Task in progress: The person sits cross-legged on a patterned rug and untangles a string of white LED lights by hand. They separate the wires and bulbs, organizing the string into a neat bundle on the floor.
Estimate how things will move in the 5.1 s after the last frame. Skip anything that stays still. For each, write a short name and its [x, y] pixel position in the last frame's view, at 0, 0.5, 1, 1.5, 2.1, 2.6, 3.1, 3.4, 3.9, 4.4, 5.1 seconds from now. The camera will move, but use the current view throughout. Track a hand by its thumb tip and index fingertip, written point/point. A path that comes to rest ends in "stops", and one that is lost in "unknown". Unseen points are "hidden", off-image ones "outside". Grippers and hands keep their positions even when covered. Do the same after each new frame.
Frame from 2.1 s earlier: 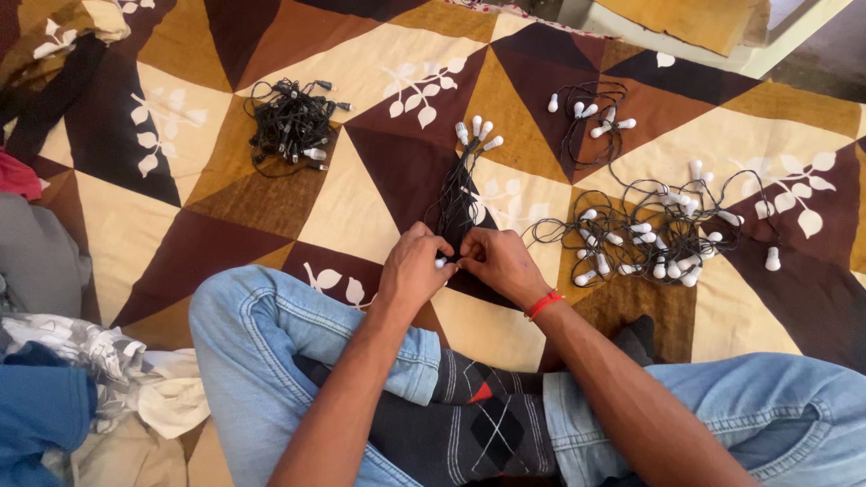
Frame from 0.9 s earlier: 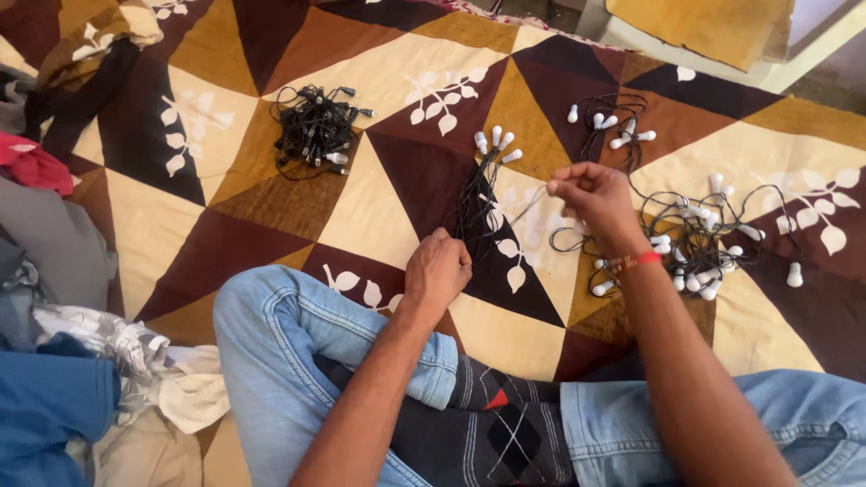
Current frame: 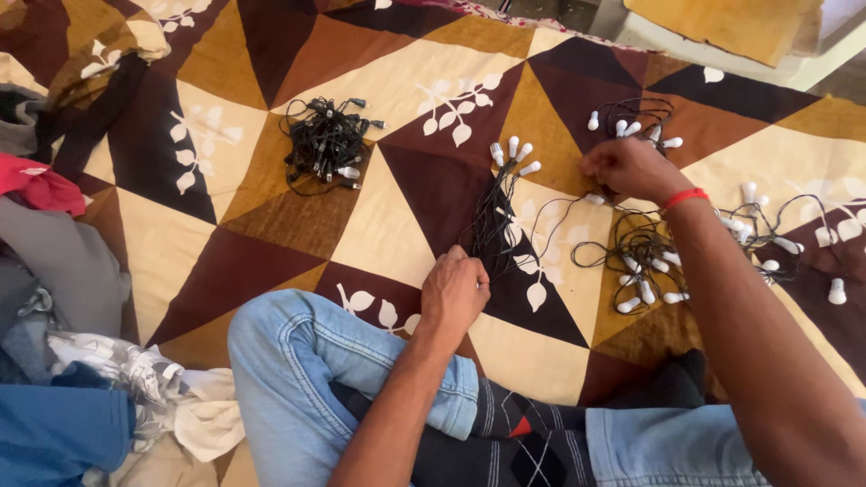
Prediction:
string of white LED bulbs on black wire: [492, 221] [493, 220] [494, 220] [494, 221] [504, 224] [508, 224] stops
left hand: [482, 287]/[482, 286] [482, 287]/[482, 284] [481, 286]/[481, 282] [485, 289]/[484, 283] [520, 198]/[510, 180] [522, 195]/[514, 160] [524, 182]/[532, 136] [523, 181]/[538, 154] [523, 179]/[539, 157] [524, 178]/[538, 157] [534, 179]/[540, 158]
right hand: [601, 173]/[589, 171] [582, 182]/[583, 182] [543, 174]/[546, 170] [534, 160]/[536, 158] [535, 166]/[539, 164] [537, 166]/[535, 159] [538, 170]/[551, 162] [537, 172]/[548, 168] [538, 175]/[542, 171] [537, 187]/[549, 192] [534, 195]/[542, 187]

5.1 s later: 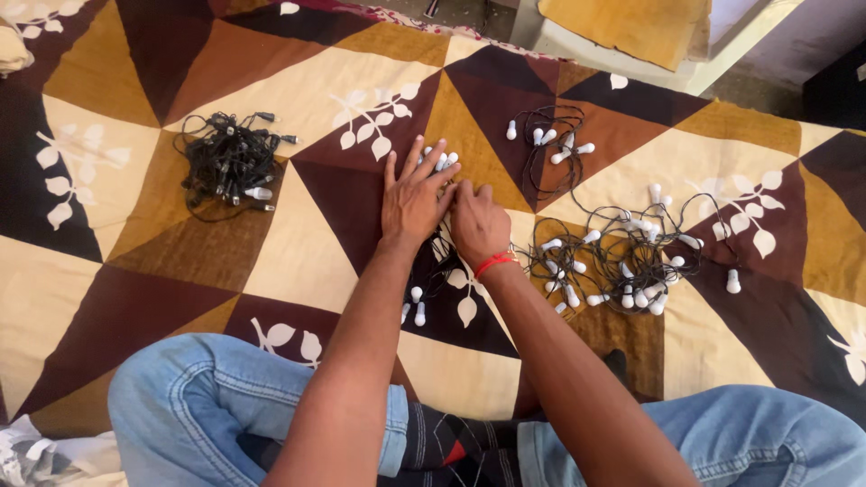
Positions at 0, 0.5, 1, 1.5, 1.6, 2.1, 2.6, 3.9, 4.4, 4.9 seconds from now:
left hand: [454, 187]/[458, 166] [454, 186]/[458, 164] [453, 185]/[456, 162] [450, 187]/[455, 165] [451, 186]/[455, 165] [452, 185]/[456, 164] [451, 185]/[455, 163] [403, 265]/[399, 249] [420, 280]/[413, 278] [416, 284]/[407, 284]
right hand: [456, 203]/[463, 194] [461, 219]/[466, 218] [470, 248]/[474, 247] [510, 269]/[491, 239] [514, 271]/[493, 238] [527, 271]/[520, 256] [503, 301]/[494, 306] [451, 293]/[454, 290] [436, 307]/[450, 285] [434, 300]/[452, 290]

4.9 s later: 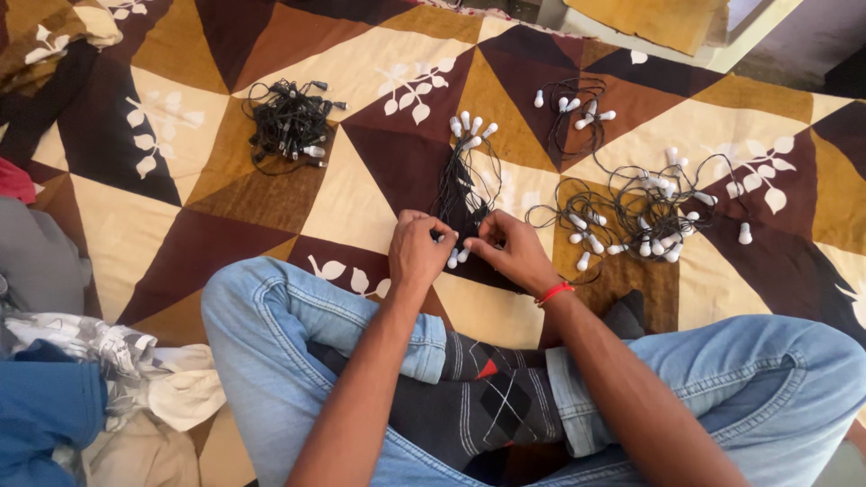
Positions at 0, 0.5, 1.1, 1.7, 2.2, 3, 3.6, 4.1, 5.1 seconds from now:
left hand: [453, 235]/[445, 236] [446, 243]/[430, 202] [462, 222]/[442, 211] [450, 211]/[437, 194] [464, 223]/[450, 204] [463, 221]/[462, 211] [455, 214]/[457, 209] [489, 189]/[452, 165] [485, 146]/[467, 98]
right hand: [469, 245]/[485, 238] [475, 241]/[479, 233] [503, 213]/[504, 210] [476, 221]/[482, 217] [475, 219]/[477, 219] [469, 216]/[470, 218] [469, 212]/[480, 215] stops

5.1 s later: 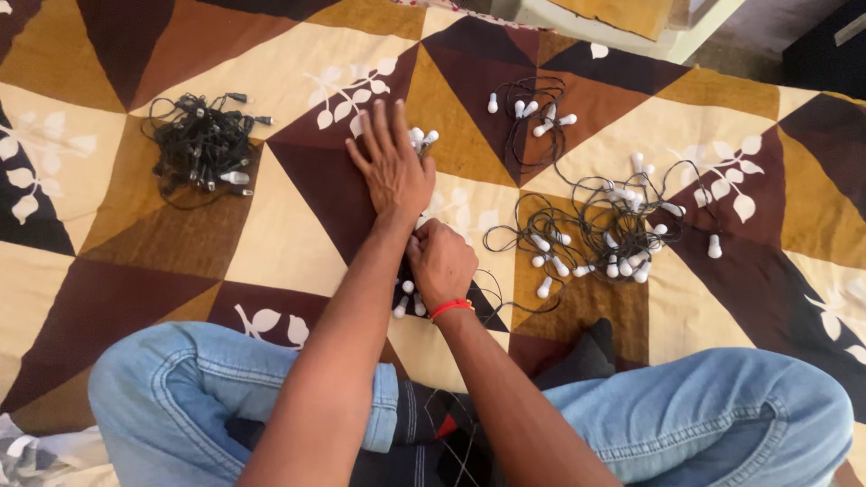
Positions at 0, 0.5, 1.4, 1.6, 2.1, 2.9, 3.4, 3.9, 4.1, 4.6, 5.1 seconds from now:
left hand: [427, 157]/[401, 103] [416, 151]/[400, 100] [423, 184]/[376, 147] [423, 164]/[399, 120] [411, 212]/[423, 188] [427, 247]/[420, 192] [424, 242]/[416, 191] [422, 238]/[417, 191] [420, 236]/[417, 190] [415, 236]/[416, 190] [419, 232]/[407, 182]
right hand: [413, 238]/[421, 240] [410, 239]/[420, 241] [413, 240]/[421, 239] [414, 240]/[423, 241] [415, 228]/[419, 232] [431, 283]/[434, 266] [419, 280]/[420, 272] [393, 306]/[387, 296] [396, 307]/[380, 289] [467, 260]/[448, 247] [454, 309]/[450, 304]

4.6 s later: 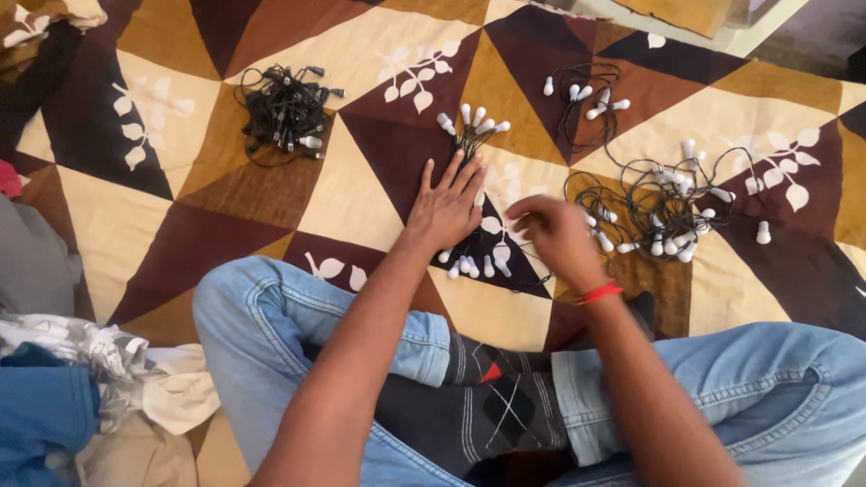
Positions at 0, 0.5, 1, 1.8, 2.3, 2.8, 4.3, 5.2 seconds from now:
left hand: [475, 213]/[479, 172] [479, 210]/[471, 163] [477, 199]/[464, 155] [497, 250]/[489, 203] [492, 253]/[484, 205] [489, 253]/[483, 204] [481, 169]/[454, 123] [478, 161]/[460, 110]
right hand: [526, 232]/[508, 220] [510, 279]/[506, 274] [517, 249]/[521, 242] [495, 244]/[499, 239] [533, 167]/[526, 162] [518, 141]/[515, 146] [484, 151]/[486, 154] [485, 177]/[494, 171]

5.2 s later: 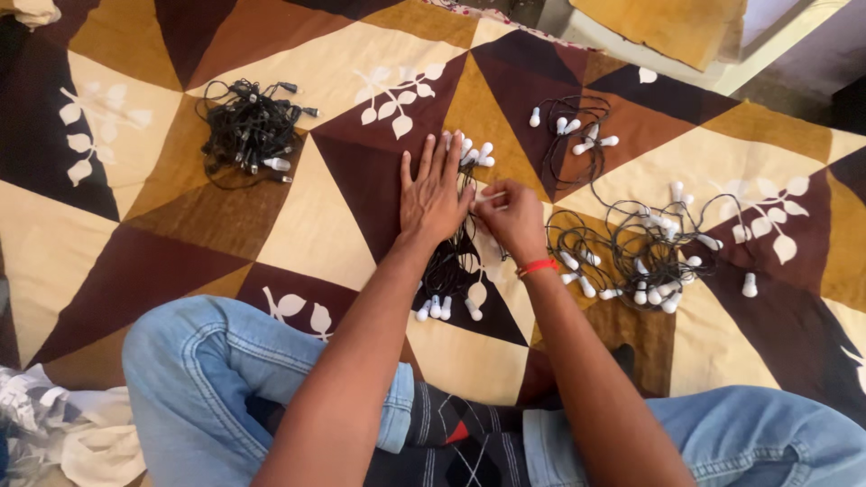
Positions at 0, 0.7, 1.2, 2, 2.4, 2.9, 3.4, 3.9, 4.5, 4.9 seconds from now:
left hand: [471, 185]/[455, 130] [459, 178]/[457, 125] [467, 226]/[464, 188] [455, 262]/[466, 230] [464, 284]/[472, 244] [459, 297]/[473, 261] [460, 299]/[452, 288] [454, 297]/[445, 291] [457, 242]/[426, 199] [463, 246]/[434, 202]
right hand: [477, 204]/[487, 197] [449, 254]/[450, 246] [491, 259]/[480, 242] [479, 301]/[478, 289] [479, 303]/[475, 297] [485, 299]/[482, 291] [487, 285]/[489, 292] [474, 299]/[473, 293] [470, 290]/[474, 283] [473, 275]/[482, 263]

